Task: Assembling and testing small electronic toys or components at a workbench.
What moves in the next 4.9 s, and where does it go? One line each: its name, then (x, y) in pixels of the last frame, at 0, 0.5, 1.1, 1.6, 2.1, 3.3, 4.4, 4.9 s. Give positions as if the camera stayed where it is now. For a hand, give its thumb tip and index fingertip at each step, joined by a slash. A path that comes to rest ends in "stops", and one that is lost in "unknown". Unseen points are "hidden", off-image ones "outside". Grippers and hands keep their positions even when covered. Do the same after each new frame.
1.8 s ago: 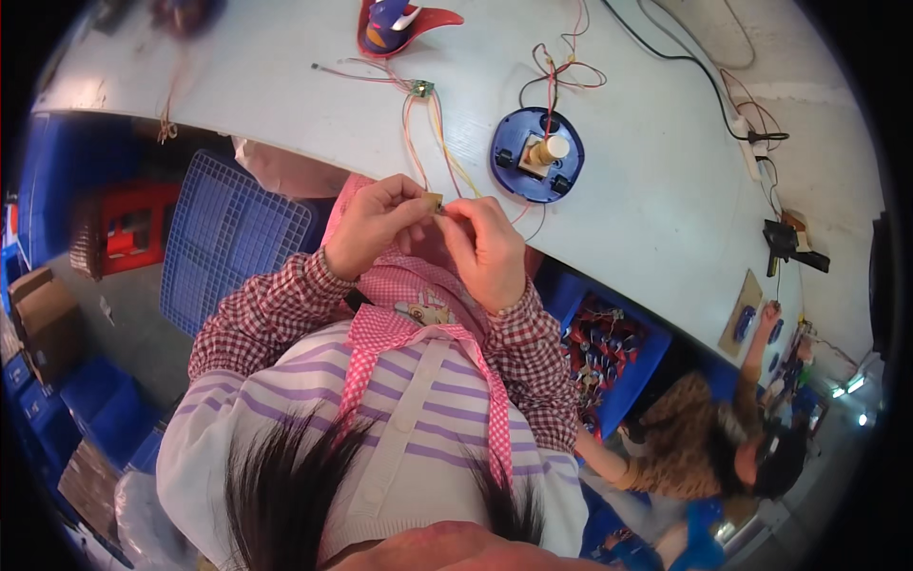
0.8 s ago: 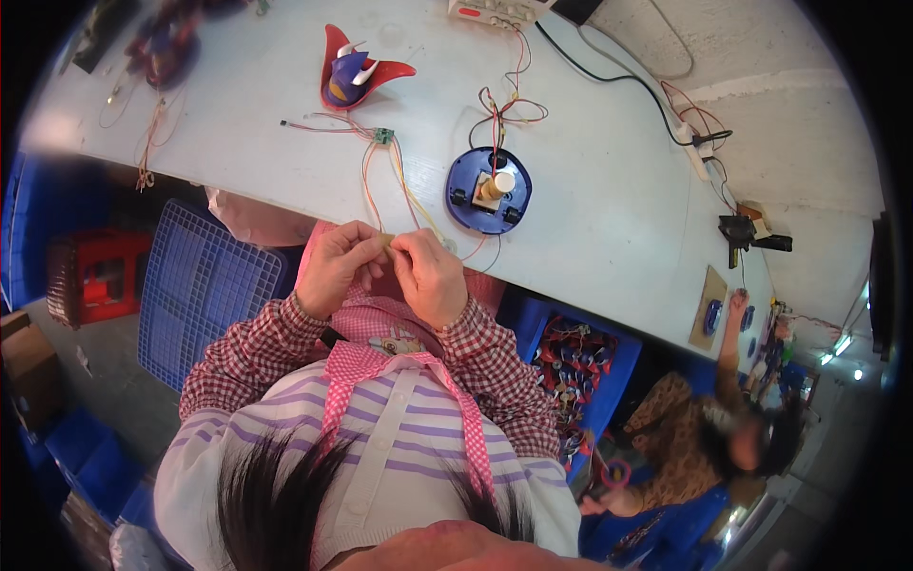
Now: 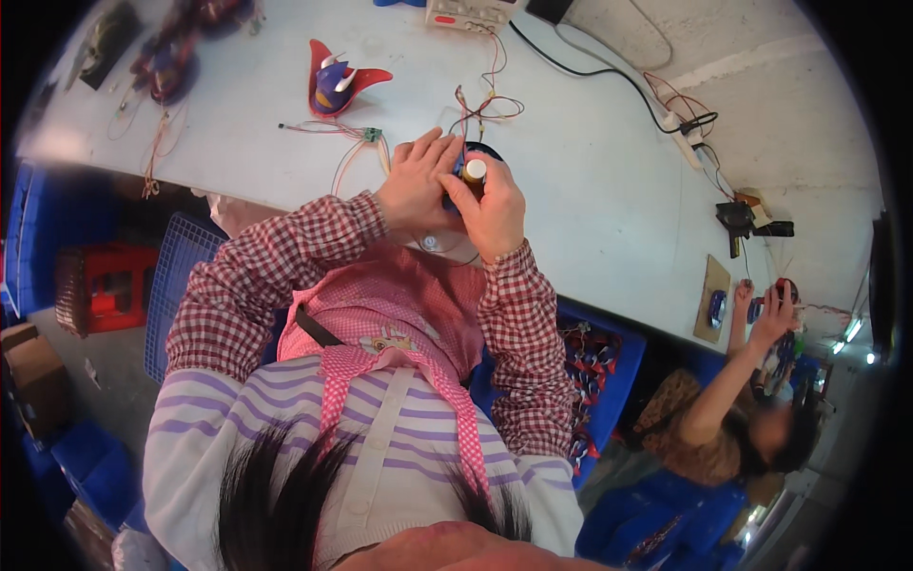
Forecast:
purple horned toy head with red collar: (335, 83) (335, 83) (354, 77) (355, 73) (427, 111) (487, 151) (480, 167) (470, 161)
round blue toy base: (475, 164) (474, 185) (493, 180) (493, 180) (493, 180) (493, 180) (469, 204) (453, 207)
small circuit boards with colored wires: (371, 143) (371, 143) (371, 143) (373, 143) (451, 167) hidden (452, 246) (410, 245)
wooden-handled test probe with leads: (472, 174) (569, 172) (568, 186) stops
left hand: (459, 215)/(461, 139) (468, 222)/(460, 143) (363, 107)/(327, 70) (362, 102)/(338, 80) (426, 135)/(428, 109) (491, 191)/(475, 155) (475, 197)/(464, 155) (455, 185)/(461, 141)
right hand: (451, 180)/(472, 160) (558, 164)/(568, 160) (413, 158)/(417, 131) (390, 140)/(398, 130) (486, 144)/(480, 127) (510, 178)/(517, 162) (494, 190)/(504, 175) (476, 190)/(487, 170)

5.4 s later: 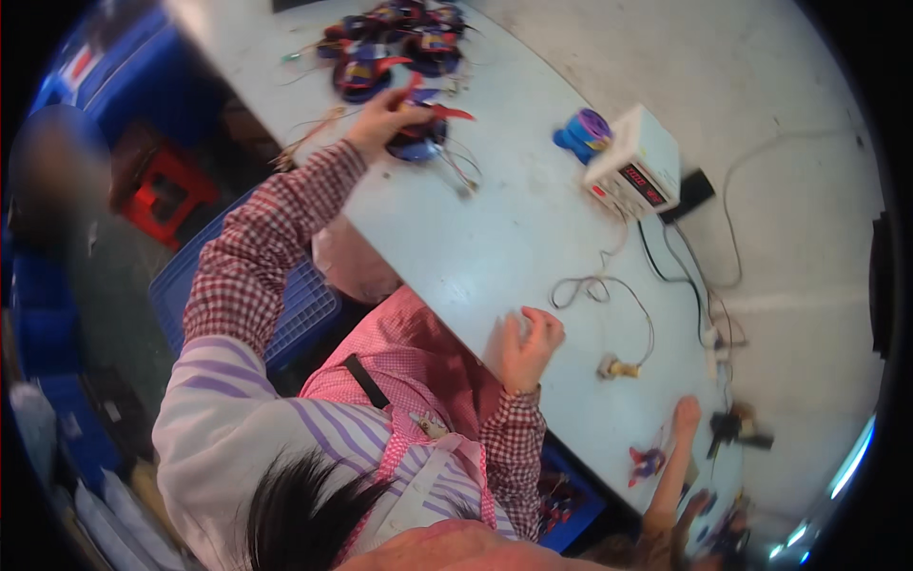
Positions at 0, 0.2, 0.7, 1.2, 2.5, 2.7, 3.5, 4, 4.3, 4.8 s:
purple horned toy head with red collar: (419, 114) (360, 64) hidden hidden hidden hidden hidden hidden hidden hidden
round blue toy base: (415, 140) (365, 94) hidden hidden hidden hidden hidden hidden hidden hidden
small circuit boards with colored wires: (462, 174) (419, 120) hidden hidden hidden hidden hidden hidden hidden hidden
left hand: (424, 115)/(414, 96) (416, 97)/(398, 93) (346, 80)/(323, 72) (542, 416)/(570, 401) (581, 442)/(611, 430) (551, 445)/(599, 440) (571, 452)/(600, 422) (579, 444)/(599, 417) (576, 454)/(602, 437) (559, 468)/(563, 459)
right hand: (508, 319)/(521, 309) (493, 319)/(502, 314) (567, 390)/(590, 387) (587, 433)/(598, 433) (599, 427)/(599, 428) (596, 426)/(596, 427) (589, 423)/(594, 424) (590, 418)/(593, 419) (591, 418)/(594, 419) (609, 444)/(623, 449)

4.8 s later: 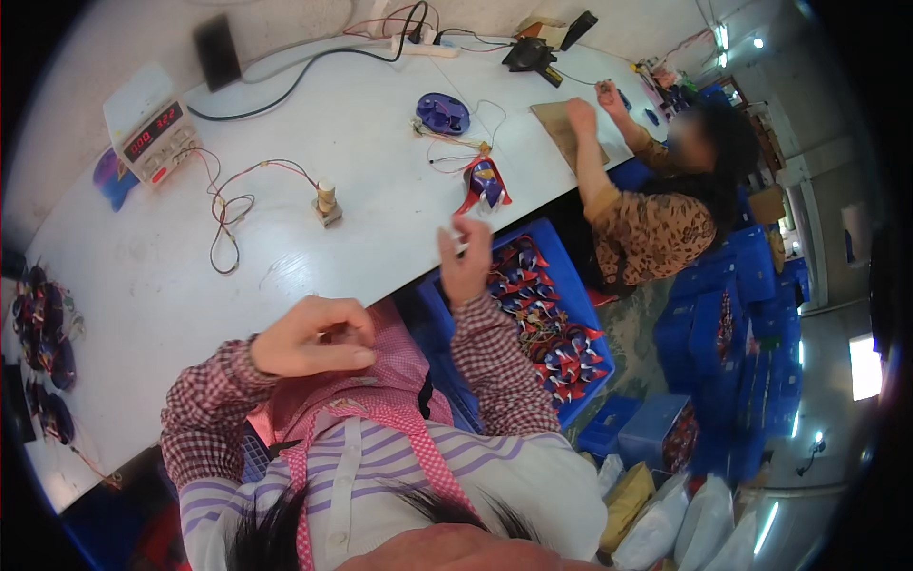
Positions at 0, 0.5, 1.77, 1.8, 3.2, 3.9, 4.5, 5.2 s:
wooden-handled test probe with leads: (327, 204) (327, 204) (327, 204) (327, 204) (327, 204) (327, 204) (325, 201) (304, 280)
purple horned toy head with red collar: (485, 184) (455, 211) (357, 274) (356, 276) (137, 367) (143, 325) (132, 349) (132, 349)
round blue toy base: (442, 114) (442, 114) (402, 131) (398, 131) (319, 276) (300, 275) stops
small circuit boards with colored wires: (449, 143) (449, 143) (449, 143) (449, 143) (184, 402) (178, 388) stops
left hand: (365, 366)/(360, 353) (427, 249)/(409, 217) (374, 300)/(337, 252) (373, 300)/(336, 252) (133, 394)/(116, 353) (136, 344)/(130, 296) (265, 270)/(248, 257) (268, 278)/(262, 264)
right hand: (440, 232)/(456, 216) (432, 230)/(474, 198) (429, 125)/(434, 133) (427, 126)/(431, 134) (350, 304)/(337, 299) (340, 283)/(330, 252) (318, 201)/(323, 194) (296, 283)/(293, 269)

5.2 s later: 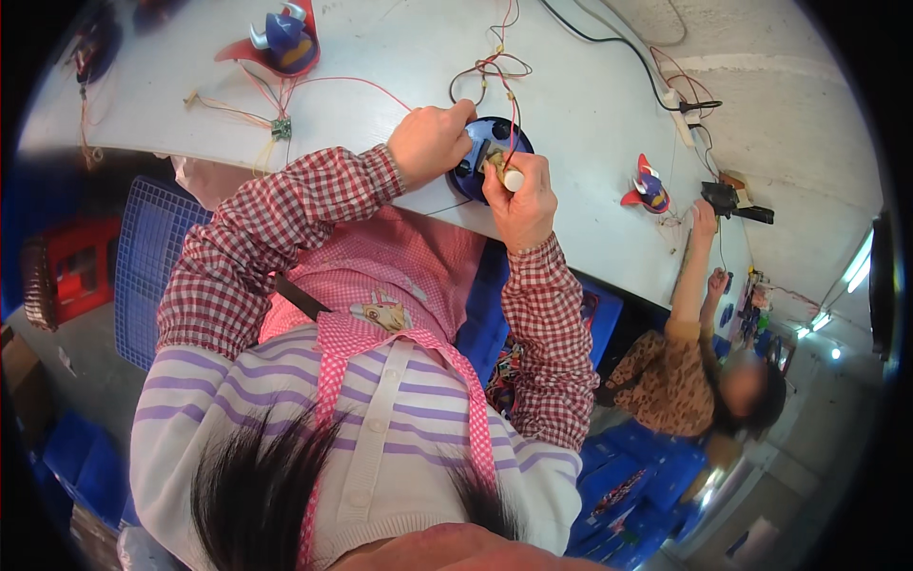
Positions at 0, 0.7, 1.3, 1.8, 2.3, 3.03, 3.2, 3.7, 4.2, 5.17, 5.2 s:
small circuit boards with colored wires: (278, 127) (278, 127) (288, 131) (299, 128) (314, 132) (324, 130) stops
left hand: (460, 134)/(466, 120) (291, 211)/(285, 193) (188, 103)/(196, 76) (218, 155)/(219, 155) (250, 203)/(259, 199) (248, 189)/(261, 183) (265, 188)/(274, 176) (309, 229)/(320, 209) (288, 240)/(298, 220) (241, 206)/(251, 203) (243, 212)/(252, 209)
right hand: (492, 167)/(510, 157) (432, 198)/(441, 180) (296, 123)/(319, 127) (297, 149)/(306, 138) (261, 207)/(264, 196) (327, 128)/(335, 112) stops

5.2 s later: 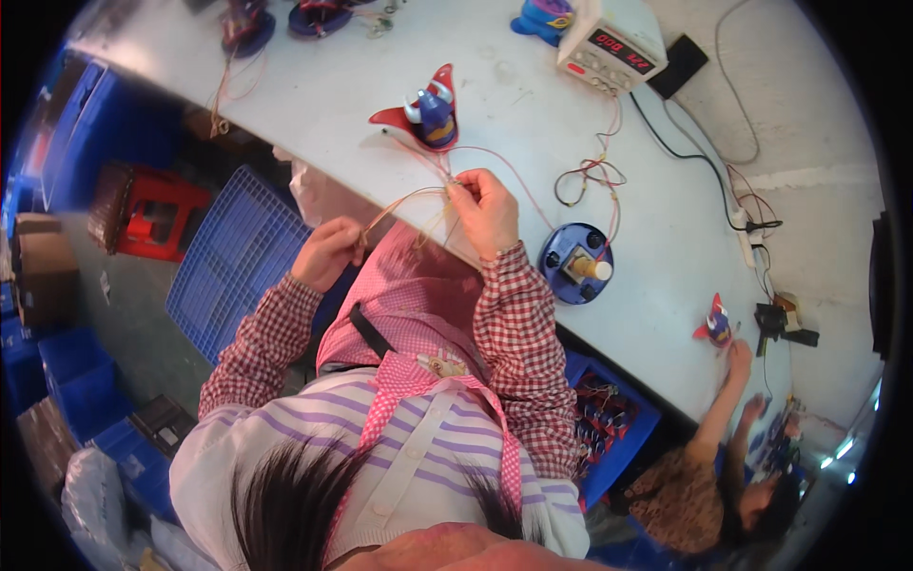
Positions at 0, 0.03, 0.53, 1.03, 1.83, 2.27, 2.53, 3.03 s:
wooden-handled test probe with leads: (588, 267) (588, 267) (588, 267) (588, 267) (588, 267) (593, 266) (640, 277) (645, 280)
round blue toy base: (576, 263) (576, 263) (576, 263) (576, 263) (576, 263) (590, 248) (583, 260) (575, 263)
left hand: (351, 231)/(361, 232) (352, 236)/(361, 237) (428, 238)/(436, 250) (434, 247)/(439, 258) (441, 256)/(434, 239) (565, 285)/(585, 226) (565, 297)/(588, 223) (424, 169)/(381, 120)
right hand: (453, 191)/(458, 184) (454, 191)/(460, 182) (483, 244)/(491, 226) (458, 263)/(458, 251) (554, 303)/(586, 288) (570, 262)/(584, 253) (634, 269)/(638, 266) (645, 263)/(665, 258)

